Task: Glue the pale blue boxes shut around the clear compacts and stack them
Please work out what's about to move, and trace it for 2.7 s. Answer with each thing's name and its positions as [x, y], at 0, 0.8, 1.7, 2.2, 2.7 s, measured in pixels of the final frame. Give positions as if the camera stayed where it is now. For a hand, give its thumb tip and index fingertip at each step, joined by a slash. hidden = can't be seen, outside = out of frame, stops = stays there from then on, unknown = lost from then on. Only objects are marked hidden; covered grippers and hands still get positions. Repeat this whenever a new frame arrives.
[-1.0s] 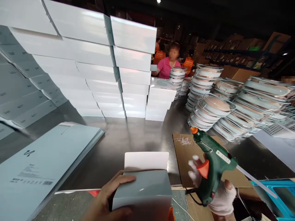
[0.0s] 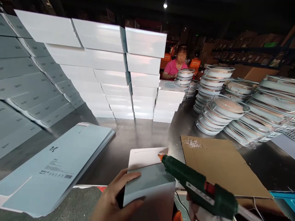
pale blue box: [150, 187] [150, 198] [150, 196] [147, 190] [143, 184]
clear compact case: [229, 108] [229, 108] [229, 108] [231, 107] [223, 161]
left hand: [138, 197]/[140, 175] [132, 199]/[126, 180] [138, 206]/[140, 162] unknown

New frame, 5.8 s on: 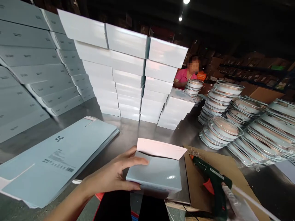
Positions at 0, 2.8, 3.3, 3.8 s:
green hot glue gun: [214, 180] [229, 190] stops
pale blue box: [156, 173] [191, 92] stops
pale blue box: [58, 157] [129, 193] [168, 205] [177, 180]
left hand: [138, 187]/[149, 165] [89, 177]/[77, 181] unknown
right hand: [217, 179]/[218, 186] [162, 193]/[160, 174] [181, 192]/[187, 170] [189, 174]/[200, 151]

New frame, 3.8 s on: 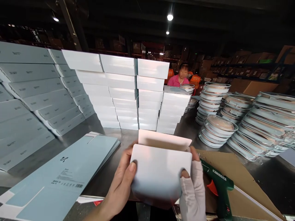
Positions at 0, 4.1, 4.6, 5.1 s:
pale blue box: [159, 171] hidden [151, 187] [151, 192]
clear compact case: [222, 125] [222, 126] [218, 166] hidden
right hand: [183, 171]/[191, 149] [229, 125]/[230, 124] [218, 128]/[214, 128] unknown

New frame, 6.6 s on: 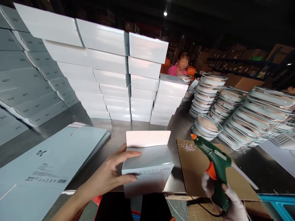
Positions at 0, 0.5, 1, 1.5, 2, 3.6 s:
green hot glue gun: [217, 161] [176, 172] [194, 169] [205, 167] [199, 165] [199, 165]
pale blue box: [147, 166] [153, 165] [153, 165] [151, 166] [151, 167] [179, 74]
left hand: [137, 175]/[140, 156] [152, 169]/[152, 152] [147, 169]/[147, 152] [134, 181]/[143, 160] [132, 177]/[129, 160] [50, 144]/[29, 153]
right hand: [218, 178]/[213, 183] [171, 181]/[170, 177] unknown

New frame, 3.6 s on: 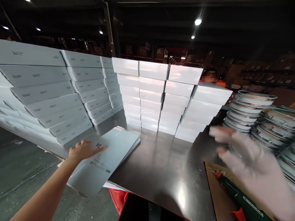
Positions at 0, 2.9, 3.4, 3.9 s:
green hot glue gun: [242, 200] outside hidden hidden
pale blue box: [99, 158] [172, 210] [173, 211] outside
left hand: [105, 142]/[93, 146] outside/[171, 197] [163, 217]/[164, 194] outside/[160, 201]
right hand: [220, 149]/[220, 128] outside/[208, 213] unknown

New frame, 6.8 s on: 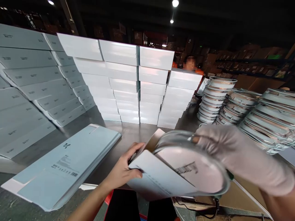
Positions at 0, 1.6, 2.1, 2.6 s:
green hot glue gun: hidden [233, 167] [177, 167] [199, 165]
pale blue box: [157, 175] [152, 163] [159, 164] [159, 163]
left hand: [141, 175]/[147, 145] [144, 164]/[146, 149] [159, 166]/[158, 151] [153, 166]/[154, 150]
right hand: [193, 136]/[201, 146] [240, 178]/[214, 163] [167, 179]/[167, 173] [196, 175]/[187, 175]

